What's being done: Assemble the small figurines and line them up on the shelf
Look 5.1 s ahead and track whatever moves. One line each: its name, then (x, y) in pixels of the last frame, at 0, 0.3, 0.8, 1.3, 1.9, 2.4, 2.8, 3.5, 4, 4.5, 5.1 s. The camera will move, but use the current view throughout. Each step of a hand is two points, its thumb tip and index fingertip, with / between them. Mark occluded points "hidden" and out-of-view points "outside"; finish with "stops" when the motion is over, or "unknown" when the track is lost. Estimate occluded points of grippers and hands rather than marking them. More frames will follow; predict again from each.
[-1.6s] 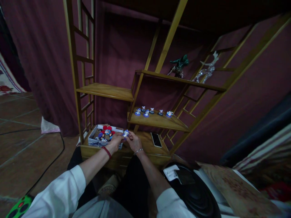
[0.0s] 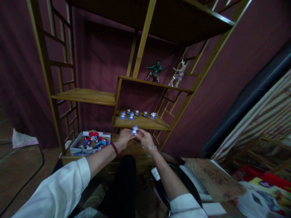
white cat figurine on blue base: (135, 130) (137, 127) (141, 122) (142, 118) (142, 117) (141, 116) stops
left hand: (135, 133)/(132, 131) (137, 130)/(134, 128) (141, 124)/(138, 123) (142, 121)/(142, 120) (140, 124)/(141, 119) (142, 124)/(142, 121) (142, 123)/(142, 121) (142, 123)/(142, 121) (142, 122)/(142, 122) (140, 123)/(142, 121) (135, 126)/(137, 126)
right hand: (135, 134)/(134, 130) (136, 132)/(137, 127) (139, 127)/(140, 123) (141, 123)/(141, 120) (141, 121)/(141, 118) (141, 120)/(141, 117) (140, 119)/(140, 117) (141, 120)/(140, 117) (140, 120)/(140, 118) (141, 119)/(142, 116) (138, 115)/(137, 114)

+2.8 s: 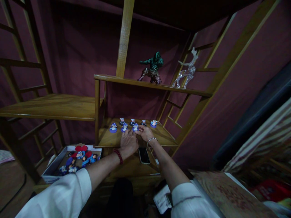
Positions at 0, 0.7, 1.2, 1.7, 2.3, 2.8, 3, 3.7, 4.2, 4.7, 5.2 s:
left hand: (137, 139)/(137, 136) (137, 138)/(137, 136) (136, 138)/(137, 136) (134, 139)/(136, 135) (125, 146)/(130, 145) (114, 152)/(119, 151) (114, 153)/(118, 151) (109, 165)/(116, 156) (101, 170)/(108, 163) (86, 178)/(92, 173) (72, 179)/(78, 176)
right hand: (135, 132)/(135, 128) (136, 132)/(135, 128) (136, 132)/(135, 129) (137, 131)/(138, 127) (130, 129)/(129, 127) (116, 139)/(114, 137) (115, 140)/(114, 138) (112, 150)/(108, 147) (106, 161)/(99, 155) (93, 171)/(87, 166) (87, 176)/(82, 172)

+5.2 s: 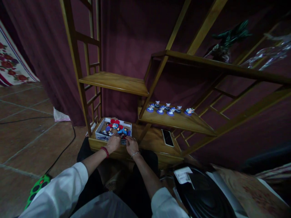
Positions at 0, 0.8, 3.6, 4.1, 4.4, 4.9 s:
left hand: (118, 140)/(121, 140) (114, 134)/(110, 137) unknown

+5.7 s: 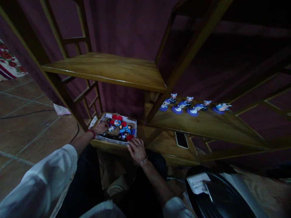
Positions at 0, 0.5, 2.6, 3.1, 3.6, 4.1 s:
left hand: (109, 128)/(109, 129) (108, 127)/(108, 128) (107, 135)/(106, 135) unknown

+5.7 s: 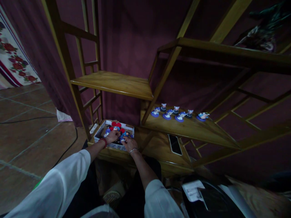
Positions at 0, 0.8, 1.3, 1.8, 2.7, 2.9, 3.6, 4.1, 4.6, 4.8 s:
left hand: (119, 135)/(121, 137) (109, 132)/(112, 129) (110, 131)/(111, 128) (109, 131)/(109, 130) (107, 132)/(109, 132) (107, 132)/(109, 131) (107, 132)/(108, 131) (109, 133)/(112, 132) (113, 137)/(116, 136) (115, 137)/(118, 137)

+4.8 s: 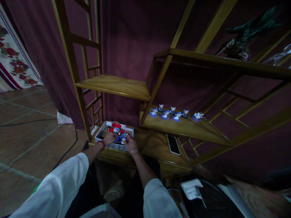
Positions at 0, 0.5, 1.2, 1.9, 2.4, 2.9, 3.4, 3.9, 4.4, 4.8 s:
left hand: (115, 138)/(118, 137) (118, 138)/(122, 138) (121, 139)/(122, 137) (123, 139)/(124, 134) (122, 140)/(124, 137) stops

